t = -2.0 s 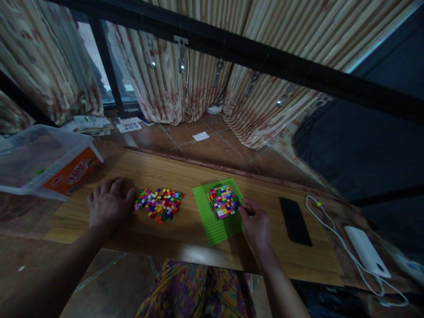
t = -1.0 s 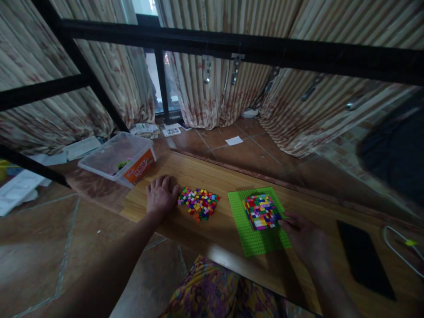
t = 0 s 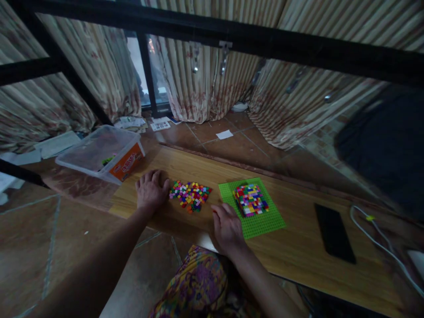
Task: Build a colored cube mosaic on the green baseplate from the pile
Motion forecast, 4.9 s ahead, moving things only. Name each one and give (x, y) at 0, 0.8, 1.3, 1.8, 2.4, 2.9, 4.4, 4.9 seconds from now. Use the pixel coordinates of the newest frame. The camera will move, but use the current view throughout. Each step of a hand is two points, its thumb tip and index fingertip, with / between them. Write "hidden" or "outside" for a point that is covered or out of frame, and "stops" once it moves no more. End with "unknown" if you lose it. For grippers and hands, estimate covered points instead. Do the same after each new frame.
small red cube: hidden hidden hidden hidden hidden hidden (207, 206) (228, 207)
right hand: (217, 213)/(210, 209) (272, 210)/(270, 209) (271, 209)/(269, 209) (271, 210)/(269, 209) (233, 232)/(225, 224) (248, 242)/(234, 236) (212, 208)/(207, 207) (231, 209)/(228, 206)

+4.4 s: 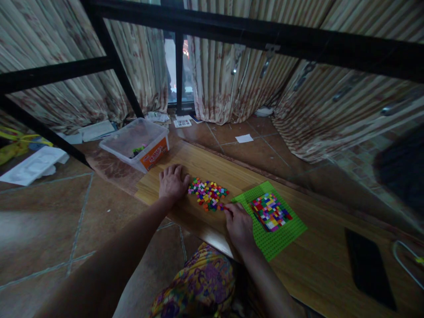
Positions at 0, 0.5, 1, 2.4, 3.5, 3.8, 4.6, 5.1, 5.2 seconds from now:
small red cube: (223, 207) (246, 212) (280, 207) (278, 202) hidden hidden hidden hidden hidden
small purple cube: hidden hidden hidden (222, 205) (222, 205) (222, 205) (220, 206) (285, 212) (283, 211)
right hand: (228, 209)/(223, 208) (250, 215)/(246, 211) (287, 207)/(281, 207) (279, 202)/(276, 201) (286, 202)/(280, 203) (280, 201)/(277, 203) (224, 210)/(219, 209) (289, 215)/(286, 214) (288, 213)/(284, 213)

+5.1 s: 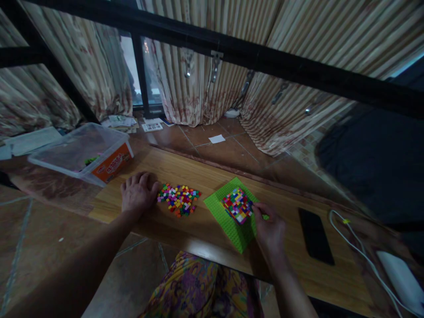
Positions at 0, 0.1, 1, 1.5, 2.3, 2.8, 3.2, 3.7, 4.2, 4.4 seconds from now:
small orange cube: hidden hidden hidden hidden (192, 210) (192, 209) (208, 214) (253, 205) (248, 203) (248, 203)
right hand: (254, 207)/(251, 207) (253, 206)/(250, 206) (252, 202)/(253, 199) (249, 200)/(249, 200) (240, 208)/(239, 204) (196, 209)/(189, 211) (211, 216)/(206, 216) (255, 206)/(253, 206) (249, 203)/(250, 203) (248, 203)/(251, 199)

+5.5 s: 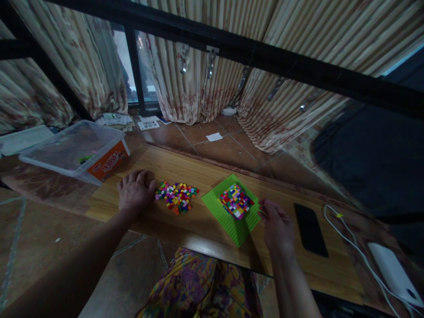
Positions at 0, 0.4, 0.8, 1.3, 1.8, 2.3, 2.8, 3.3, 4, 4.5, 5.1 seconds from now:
small colored cube: hidden hidden (189, 208) (206, 217) (255, 203) (248, 201) (248, 199) (250, 199) hidden hidden hidden
right hand: (266, 203)/(263, 204) (199, 217)/(196, 215) (192, 210)/(189, 208) (207, 220)/(204, 218) (258, 207)/(255, 206) (250, 200)/(249, 203) (248, 200)/(251, 199) (249, 199)/(248, 198) (257, 199)/(254, 198) (190, 220)/(187, 217) (193, 217)/(189, 217)

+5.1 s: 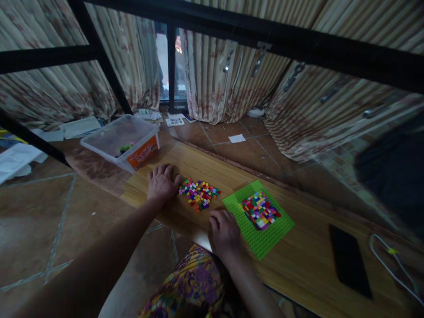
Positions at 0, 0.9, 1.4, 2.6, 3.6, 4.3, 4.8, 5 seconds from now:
small colored cube: (211, 215) (278, 214) (276, 213) hidden hidden hidden hidden hidden
small colored cube: hidden hidden hidden hidden (225, 219) (282, 220) (279, 216) (278, 215)
right hand: (213, 217)/(208, 216) (282, 216)/(278, 215) (278, 213)/(279, 213) (242, 220)/(241, 216) (227, 221)/(224, 218) (284, 220)/(284, 218) (280, 218)/(278, 215) (280, 217)/(279, 213)

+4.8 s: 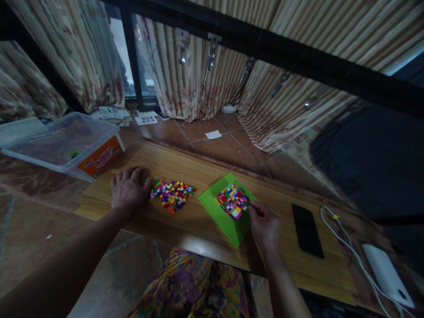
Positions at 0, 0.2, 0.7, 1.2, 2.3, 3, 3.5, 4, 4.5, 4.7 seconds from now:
right hand: (251, 207)/(250, 204) (251, 206)/(250, 203) (252, 204)/(253, 202) (250, 202)/(246, 203) (255, 212)/(253, 210) (255, 205)/(251, 205) (249, 203)/(248, 204) (248, 200)/(247, 197) (246, 199)/(246, 197) (256, 200)/(254, 199)

